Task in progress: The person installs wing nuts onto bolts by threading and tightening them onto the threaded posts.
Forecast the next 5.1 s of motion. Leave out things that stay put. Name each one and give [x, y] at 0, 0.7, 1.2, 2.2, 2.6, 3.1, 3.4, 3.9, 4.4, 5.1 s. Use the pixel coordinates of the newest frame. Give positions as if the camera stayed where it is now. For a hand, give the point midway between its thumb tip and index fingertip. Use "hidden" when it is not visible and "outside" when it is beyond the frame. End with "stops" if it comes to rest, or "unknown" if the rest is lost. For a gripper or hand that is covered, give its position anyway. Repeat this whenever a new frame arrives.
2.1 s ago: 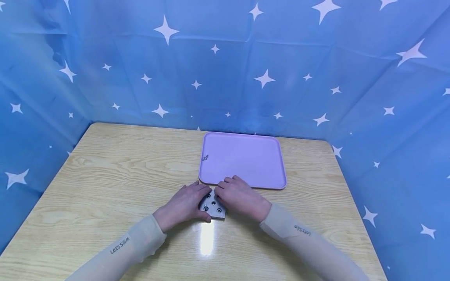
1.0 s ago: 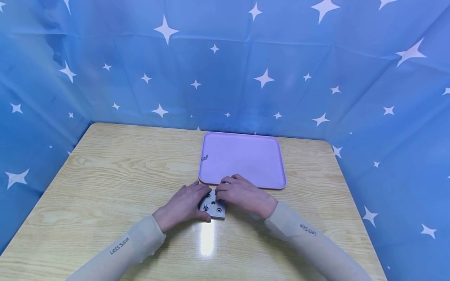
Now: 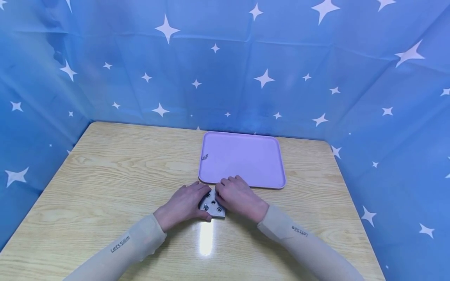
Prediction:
metal wing nut: [205, 157] [205, 157] [205, 157] [205, 157] [205, 157] [205, 157] [205, 157] [205, 157] [205, 155] [225, 162]
left hand: [216, 205] [217, 208] [216, 209] [203, 219] [212, 205] [211, 206] [208, 208] [208, 210] stops
right hand: [223, 194] [227, 194] [225, 195] [236, 197] [238, 206] [228, 202] [227, 184] [211, 155] [208, 157] [230, 162]

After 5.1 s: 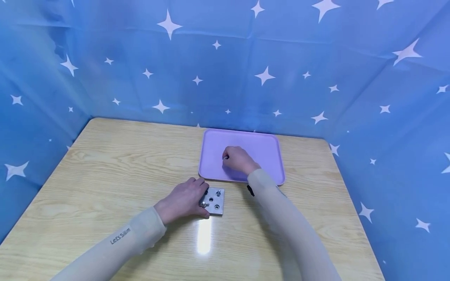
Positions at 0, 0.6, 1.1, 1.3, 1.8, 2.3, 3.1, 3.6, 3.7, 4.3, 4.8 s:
metal wing nut: [225, 158] [229, 165] [222, 185] [221, 188] stops
right hand: [230, 159] [231, 167] [226, 185] [226, 189] [225, 192] [225, 192] [227, 191] [227, 192] [227, 192] [226, 191] [226, 187]

